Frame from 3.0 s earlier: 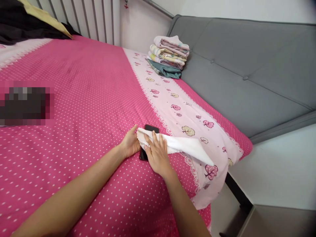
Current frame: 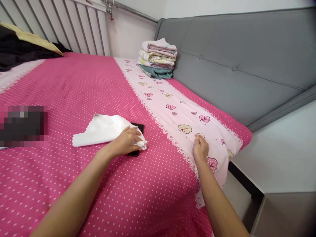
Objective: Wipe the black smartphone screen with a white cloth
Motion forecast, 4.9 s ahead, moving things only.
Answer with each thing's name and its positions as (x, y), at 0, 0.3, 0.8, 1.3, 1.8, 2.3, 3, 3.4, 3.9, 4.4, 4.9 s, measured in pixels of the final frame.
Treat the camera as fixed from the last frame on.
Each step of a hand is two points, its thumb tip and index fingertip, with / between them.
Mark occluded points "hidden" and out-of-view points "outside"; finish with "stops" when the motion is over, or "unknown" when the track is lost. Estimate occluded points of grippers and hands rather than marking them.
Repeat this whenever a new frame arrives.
white cloth: (106, 130) (103, 130) (98, 131) (100, 130) (99, 131) (97, 137) (95, 135) (94, 136) (92, 138) (94, 138) (100, 133)
left hand: (143, 148)/(143, 147) (137, 132)/(138, 128) (130, 125)/(125, 124) (135, 128)/(140, 123) (133, 133)/(139, 132) (129, 156)/(133, 160) (130, 130)/(131, 127) (130, 133)/(129, 134) (123, 154)/(120, 157) (129, 126)/(127, 124) (144, 128)/(141, 128)

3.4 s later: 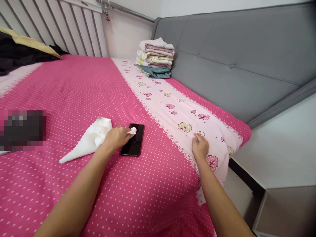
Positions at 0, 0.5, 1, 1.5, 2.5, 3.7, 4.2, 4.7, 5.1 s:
white cloth: (95, 138) (93, 140) (94, 140) (101, 135) (91, 138) (90, 142) (92, 141) stops
left hand: (130, 134)/(129, 134) (124, 155)/(121, 157) (129, 127)/(126, 125) (144, 128)/(141, 129) (122, 154)/(121, 155) (123, 156)/(114, 161) (128, 155)/(129, 155) (131, 148)/(131, 147) (134, 155)/(136, 154)

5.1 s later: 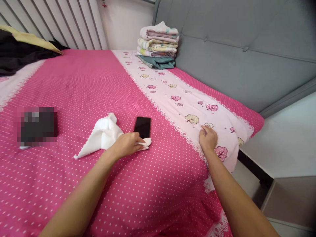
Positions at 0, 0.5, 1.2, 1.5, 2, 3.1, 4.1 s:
left hand: (143, 147)/(144, 146) (132, 147)/(132, 148) (142, 144)/(143, 142) (141, 136)/(140, 135) (141, 135)/(140, 133) (140, 133)/(140, 130) (146, 141)/(147, 139)
right hand: (203, 130)/(201, 126) (203, 130)/(201, 126) (203, 130)/(201, 126) (203, 130)/(201, 126) (203, 130)/(201, 126) (165, 128)/(168, 120) (165, 129)/(168, 122)

